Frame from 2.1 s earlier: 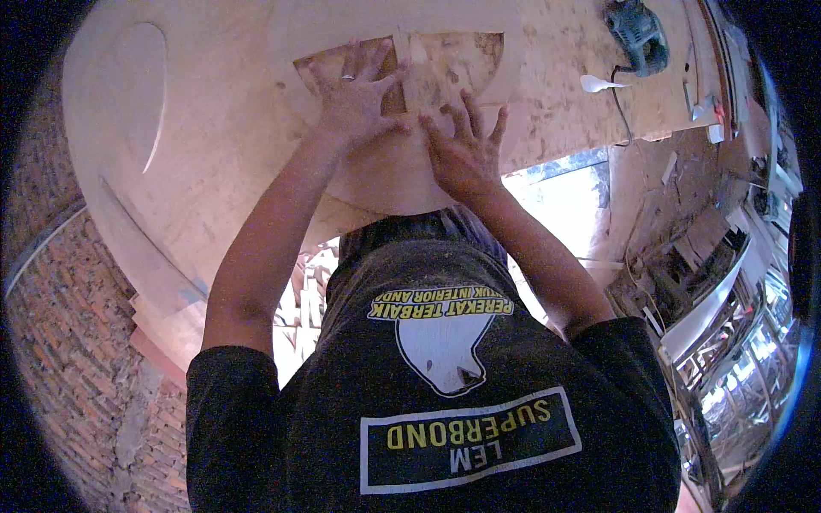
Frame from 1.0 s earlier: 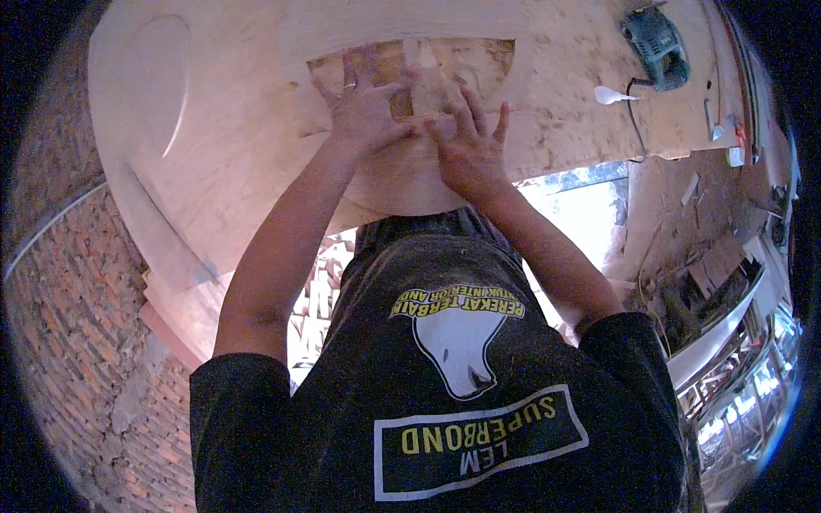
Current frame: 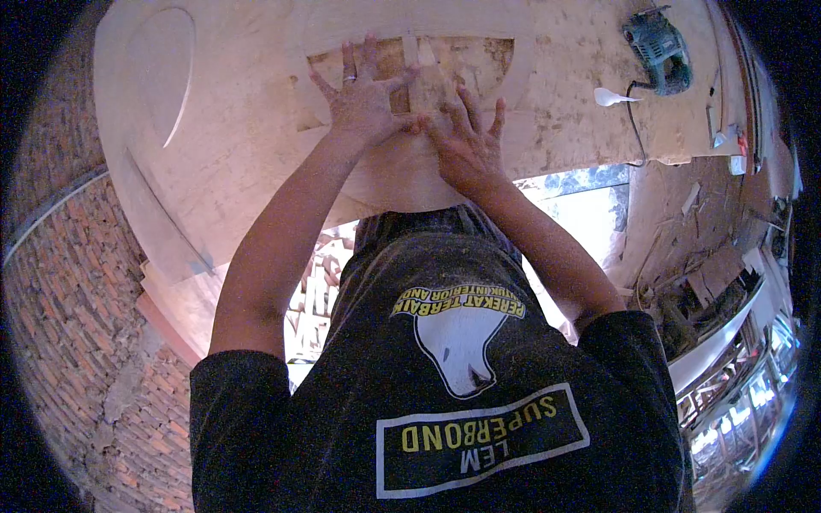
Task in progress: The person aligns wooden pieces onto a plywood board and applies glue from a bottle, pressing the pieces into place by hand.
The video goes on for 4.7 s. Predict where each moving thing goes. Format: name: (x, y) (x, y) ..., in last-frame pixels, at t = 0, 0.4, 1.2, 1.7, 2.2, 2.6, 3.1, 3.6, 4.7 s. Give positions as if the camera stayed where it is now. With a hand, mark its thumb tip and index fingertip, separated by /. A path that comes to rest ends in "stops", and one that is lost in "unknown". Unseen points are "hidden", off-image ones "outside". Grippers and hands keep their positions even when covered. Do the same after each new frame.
small white glue bottle: (608, 97) (608, 97) (608, 96) (478, 149) (460, 151) (545, 128) (592, 103) stops
left hand: (420, 124)/(414, 71) (414, 121)/(413, 72) (410, 131)/(412, 73) (411, 130)/(412, 71) (412, 130)/(412, 63) (411, 133)/(415, 62) (409, 134)/(414, 58) (415, 121)/(436, 65) (409, 103)/(424, 93)
right hand: (445, 143)/(420, 118) (444, 142)/(422, 119) (589, 96)/(601, 98) (481, 166)/(487, 158) (461, 163)/(470, 156) (535, 136)/(536, 130) (576, 105)/(591, 104) (444, 213)/(462, 159) (406, 184)/(410, 134)

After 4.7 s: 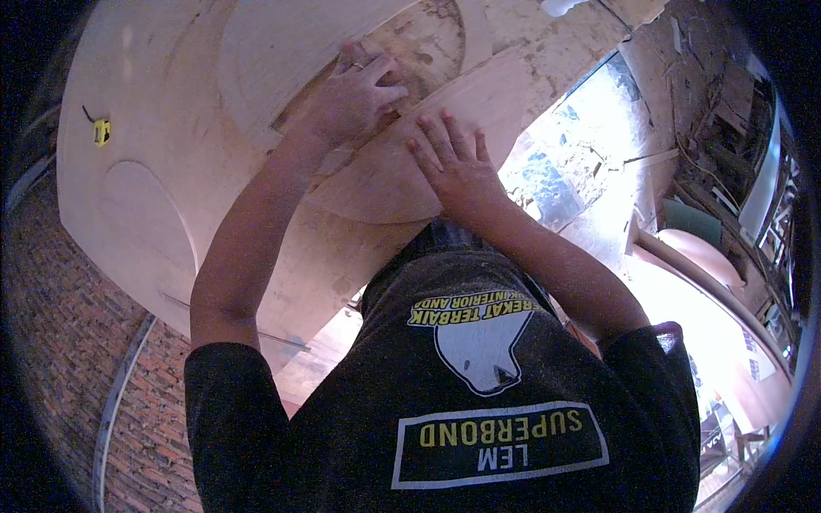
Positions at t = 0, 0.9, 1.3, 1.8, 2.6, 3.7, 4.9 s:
small white glue bottle: (558, 5) (558, 5) (558, 5) (558, 5) (516, 103) (460, 155) (466, 150)
left hand: (392, 109)/(400, 90) (402, 132)/(384, 54) (408, 128)/(360, 34) (404, 129)/(352, 36) (399, 124)/(346, 39) unknown
right hand: (438, 184)/(414, 138) (439, 186)/(414, 135) (439, 184)/(414, 134) (445, 171)/(428, 125) (511, 120)/(510, 116) (461, 165)/(473, 158) (465, 159)/(476, 153)

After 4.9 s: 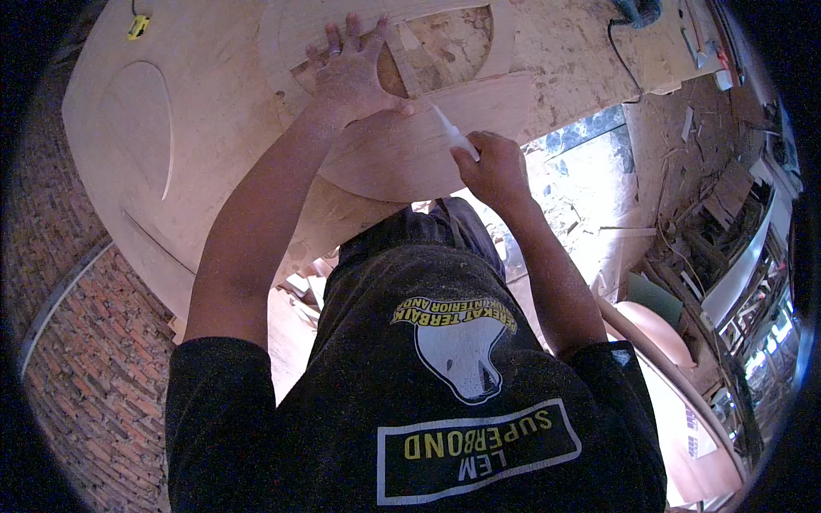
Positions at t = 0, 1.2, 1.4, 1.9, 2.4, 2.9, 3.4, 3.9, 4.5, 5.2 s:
small white glue bottle: (459, 141) (454, 142) (458, 142) (512, 130) (504, 131) (509, 129) (603, 87) (601, 28) stops
right hand: (456, 149)/(468, 149) (452, 151)/(463, 151) (455, 150)/(467, 151) (507, 142)/(512, 145) (501, 140)/(508, 144) (506, 139)/(515, 143) (587, 94)/(588, 92) (580, 28)/(594, 30) (592, 53)/(609, 49) (482, 21)/outside

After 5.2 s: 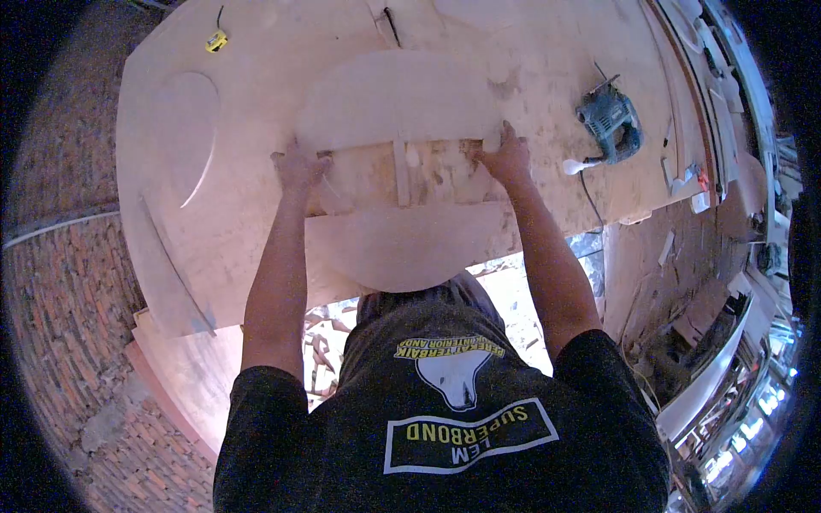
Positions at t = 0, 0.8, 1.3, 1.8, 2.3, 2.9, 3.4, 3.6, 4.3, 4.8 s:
round plywood panel with cutouts: (402, 171) (399, 151) (379, 35) (360, 69) (355, 105) (350, 205) (338, 185) (341, 181) (337, 174) (337, 174)
left hand: (328, 161)/(311, 140) (296, 130)/(274, 119) (232, 57)/(183, 43) (233, 91)/(186, 84) (199, 135)/(201, 119) (247, 240)/(251, 226) (251, 204)/(245, 194) (253, 191)/(236, 181) (313, 123)/(260, 113) (294, 124)/(244, 121)
right hand: (475, 152)/(507, 121) (487, 128)/(514, 94) (525, 32)/(564, 2) (521, 81)/(559, 66) (515, 138)/(540, 124) (445, 259)/(436, 248) (416, 267)/(405, 255) (415, 274)/(403, 260) (457, 175)/(447, 168) (338, 59)/(337, 55)

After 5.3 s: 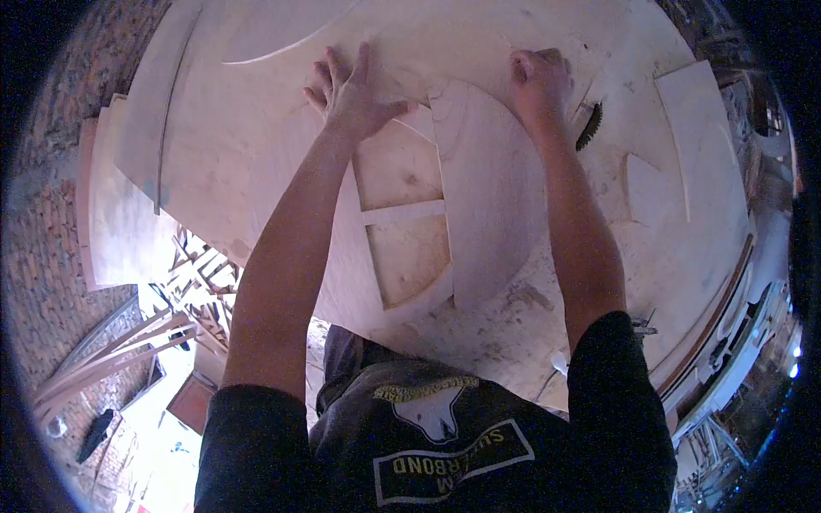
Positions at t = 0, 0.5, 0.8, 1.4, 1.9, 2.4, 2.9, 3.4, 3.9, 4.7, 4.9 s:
small white glue bottle: (561, 366) (561, 366) (561, 366) (561, 366) (561, 366) (561, 366) (561, 366) (556, 362) (576, 327) (477, 167) (472, 159)
right hand: (509, 66)/(509, 60) (438, 136)/(432, 115) (426, 152)/(432, 109) (434, 174)/(436, 138) (433, 133)/(441, 95) (466, 221)/(479, 209) (504, 364)/(506, 368) (549, 370)/(560, 379) (566, 324)/(576, 319) (471, 184)/(483, 178) (467, 174)/(481, 167)

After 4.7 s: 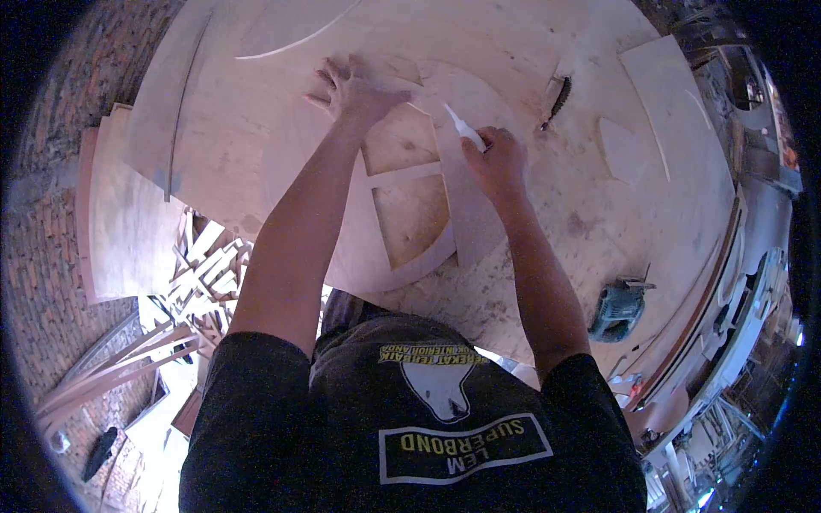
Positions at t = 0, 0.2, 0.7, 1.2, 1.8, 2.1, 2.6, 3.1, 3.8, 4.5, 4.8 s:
right hand: (464, 143)/(474, 139) (460, 135)/(471, 130) (457, 132)/(469, 127) (461, 130)/(471, 124) (459, 129)/(469, 123) (461, 135)/(472, 128) (464, 141)/(473, 134) (468, 146)/(476, 139) (472, 153)/(479, 147) (463, 139)/(475, 134) (463, 140)/(473, 133)

